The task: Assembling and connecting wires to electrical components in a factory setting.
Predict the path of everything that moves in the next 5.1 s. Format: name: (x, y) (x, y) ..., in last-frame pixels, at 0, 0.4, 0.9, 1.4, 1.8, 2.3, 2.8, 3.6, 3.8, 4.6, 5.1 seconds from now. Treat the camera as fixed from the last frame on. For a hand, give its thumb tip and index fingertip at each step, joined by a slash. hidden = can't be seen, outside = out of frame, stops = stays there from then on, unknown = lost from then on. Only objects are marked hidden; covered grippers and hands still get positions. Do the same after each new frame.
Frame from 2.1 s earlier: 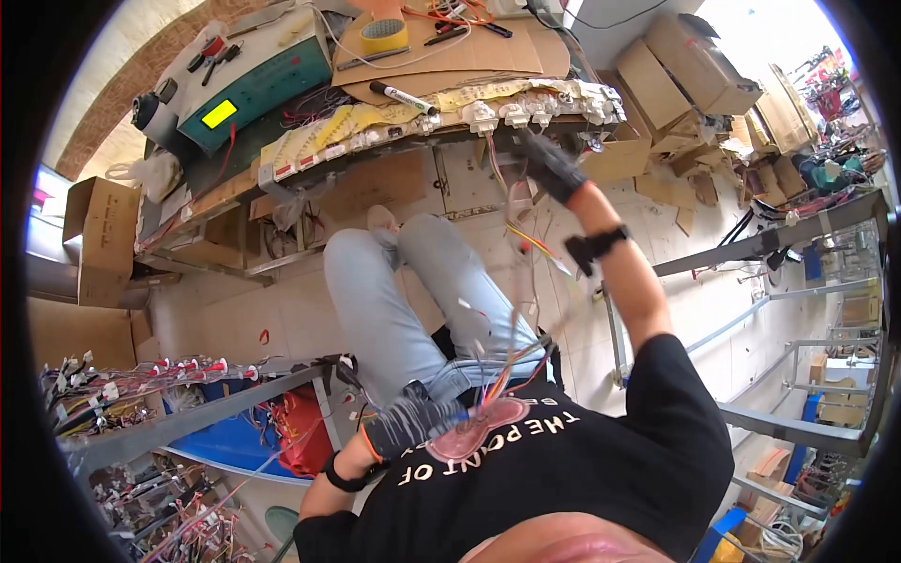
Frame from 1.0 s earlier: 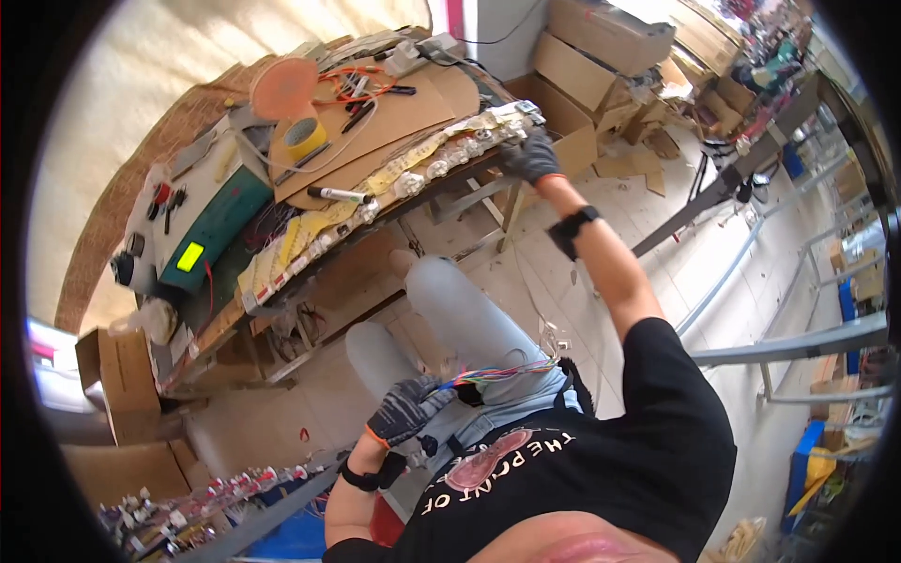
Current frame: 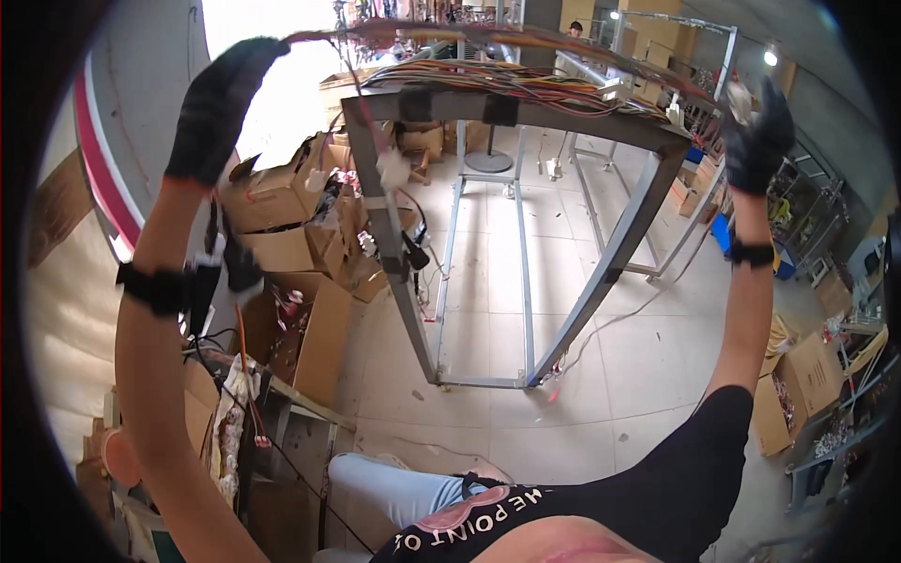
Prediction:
multicolored wire harness with white connectors: (500, 35) (501, 63) hidden hidden hidden hidden hidden hidden hidden hidden hidden
black-sleeved wire harness: hidden hidden (607, 257) (607, 257) (636, 293) (626, 355) (641, 426) (705, 425) (712, 423) (709, 317) (720, 332)
left hand: (262, 60)/(281, 47) (329, 127)/(334, 112) (234, 295)/(233, 274) (167, 437)/(166, 429) (183, 473)/(183, 461) (192, 493)/(196, 483) (382, 470)/(388, 449) (583, 382)/(591, 379) (609, 402)/(584, 345) (540, 422)/(533, 360) (465, 430)/(462, 378)
right hand: (730, 101)/(763, 74) (663, 135)/(661, 129) (628, 226)/(607, 226) (620, 268)/(614, 263) (624, 307)/(619, 303) (615, 356)/(600, 341) (592, 379)/(593, 366) (646, 353)/(671, 334) (611, 365)/(612, 350) (751, 238)/(767, 229) (782, 258)/(780, 245)

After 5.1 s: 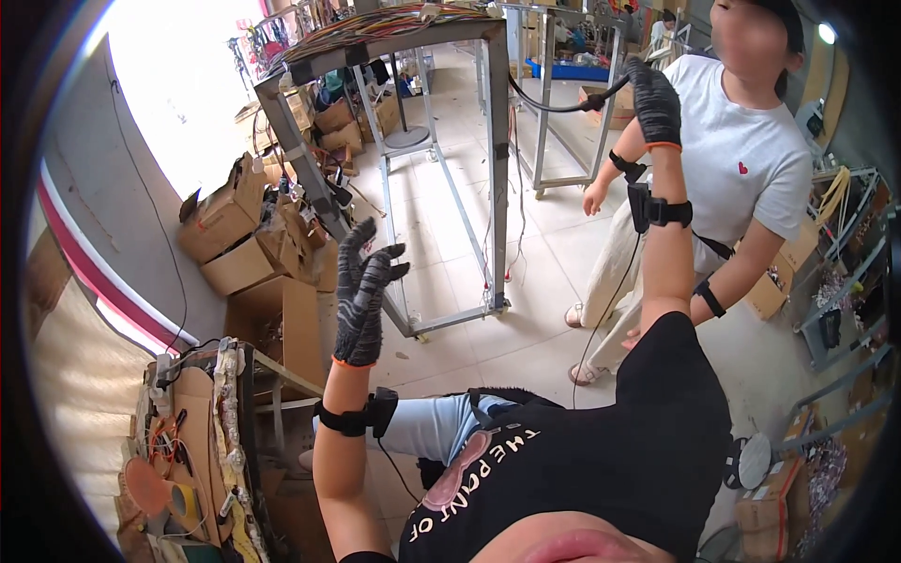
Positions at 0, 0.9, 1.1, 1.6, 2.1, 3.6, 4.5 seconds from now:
black-sleeved wire harness: (552, 108) (576, 59) (572, 45) (565, 37) (550, 45) hidden hidden
left hand: (381, 258)/(371, 226) (322, 295)/(324, 263) (319, 294)/(323, 262) (304, 305)/(309, 273) (301, 321)/(303, 289) (280, 547)/(250, 507) unknown
right hand: (629, 69)/(628, 64) (703, 75)/(695, 70) (715, 81)/(700, 76) (716, 98)/(707, 90) (685, 103)/(675, 97) (436, 133)/(422, 129) (370, 510)/(369, 517)

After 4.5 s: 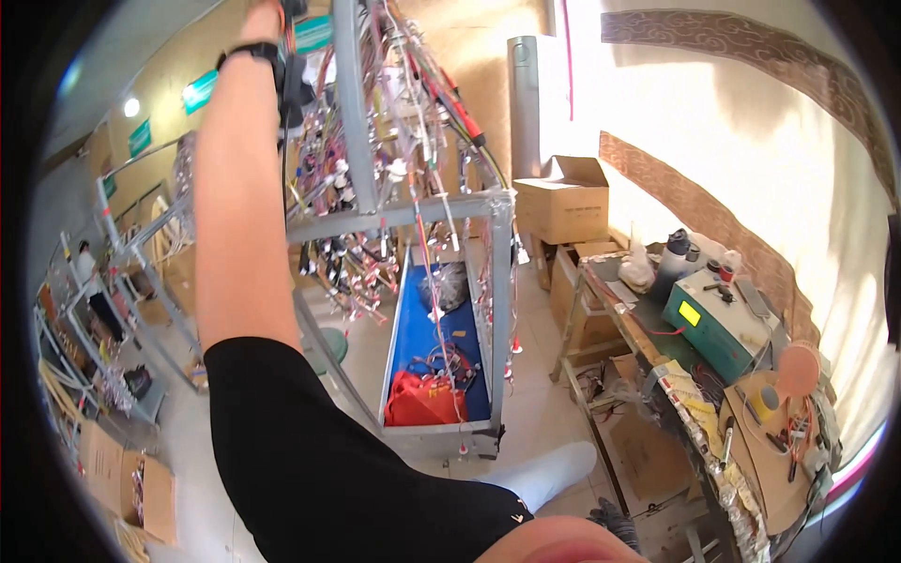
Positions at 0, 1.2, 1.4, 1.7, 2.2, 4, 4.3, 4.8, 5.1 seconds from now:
multicolored wire harness with red and white connectors: hidden (602, 542) (610, 542) outside outside (559, 457) (571, 455) (566, 452) (544, 480)
left hand: (326, 50)/(336, 47) (564, 523)/(565, 525) (582, 469)/(590, 463) (555, 474)/(563, 469) (543, 484)/(562, 466) (536, 451)/(552, 435) (550, 471)/(573, 454) (558, 459)/(572, 452) (564, 451)/(572, 454)
right hand: (597, 513)/(598, 504) outside unknown

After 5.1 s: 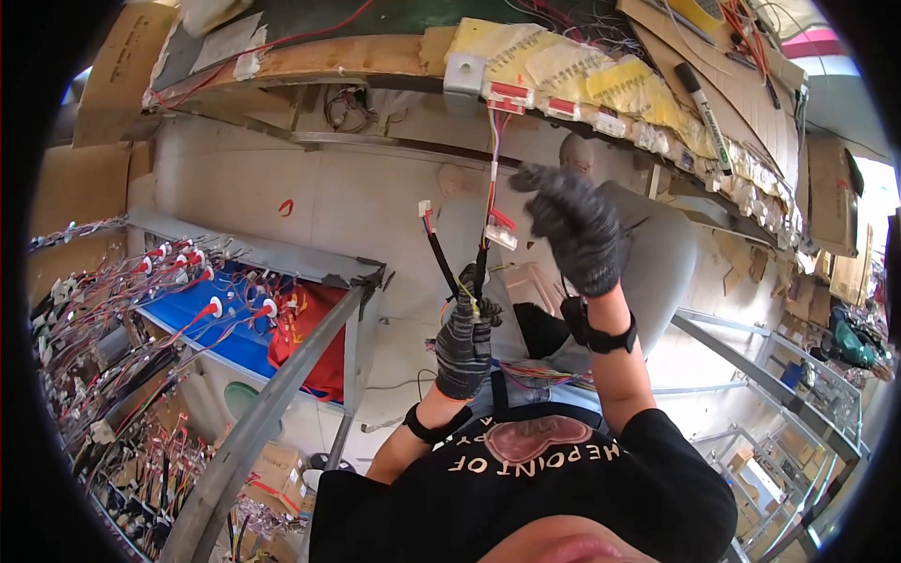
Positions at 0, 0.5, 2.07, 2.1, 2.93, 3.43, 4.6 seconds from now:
multicolored wire harness with red and white connectors: (510, 370) (537, 352) (550, 317) (550, 317) (581, 335) hidden (556, 310)
left hand: (471, 305)/(475, 279) (512, 287)/(504, 256) (524, 284)/(555, 271) (524, 285)/(554, 271) (588, 283)/(601, 265) (558, 254)/(569, 236) (512, 188)/(520, 204)
right hand: (535, 200)/(529, 179) (564, 172)/(558, 159) (597, 150)/(589, 150) (597, 149)/(589, 150) (626, 164)/(600, 167) (620, 151)/(621, 128) (587, 212)/(574, 212)

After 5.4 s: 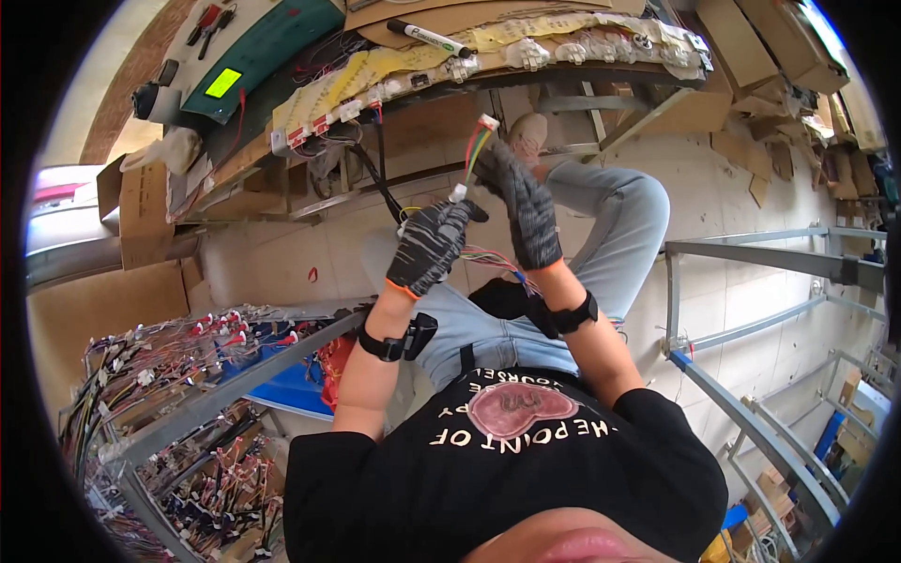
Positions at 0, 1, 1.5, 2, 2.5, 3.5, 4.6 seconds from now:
multicolored wire harness with red and white connectors: (486, 258) (472, 262) (560, 284) (638, 304) (618, 294) (583, 268) (472, 225)
left hand: (457, 227)/(476, 213) (464, 270)/(469, 257) (537, 323)/(541, 304) (593, 281)/(596, 277) (568, 321)/(592, 313) (525, 313)/(548, 303) (536, 219)/(549, 201)
right hand: (491, 186)/(484, 161) (437, 104)/(430, 112) (447, 115)/(456, 116) (591, 336)/(582, 307) (582, 310)/(573, 306) (662, 543)/(660, 535) (539, 189)/(537, 180)

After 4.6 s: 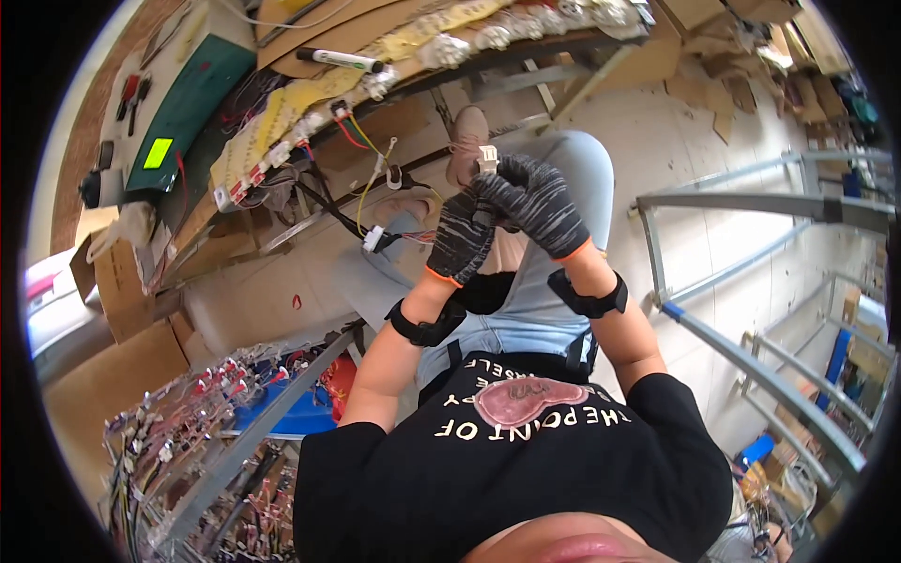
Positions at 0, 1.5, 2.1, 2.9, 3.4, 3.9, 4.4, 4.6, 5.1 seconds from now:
multicolored wire harness with red and white connectors: (429, 236) (484, 190) (531, 212) (512, 169) (504, 140) (508, 146) (512, 152) (504, 149) (471, 206)
left hand: (494, 215)/(504, 193) (399, 165)/(354, 132) (526, 237)/(544, 195) (497, 158)/(491, 132) (473, 103)/(450, 100) (471, 94)/(449, 93) (468, 88)/(444, 88) (460, 83)/(437, 80) (559, 218)/(561, 196)
right hand: (489, 187)/(486, 176) (580, 186)/(561, 177) (584, 196)/(594, 203) (528, 81)/(518, 65) (532, 71)/(540, 59) (592, 154)/(554, 139) (633, 178)/(615, 161) (614, 183)/(603, 173) (572, 230)/(571, 227)

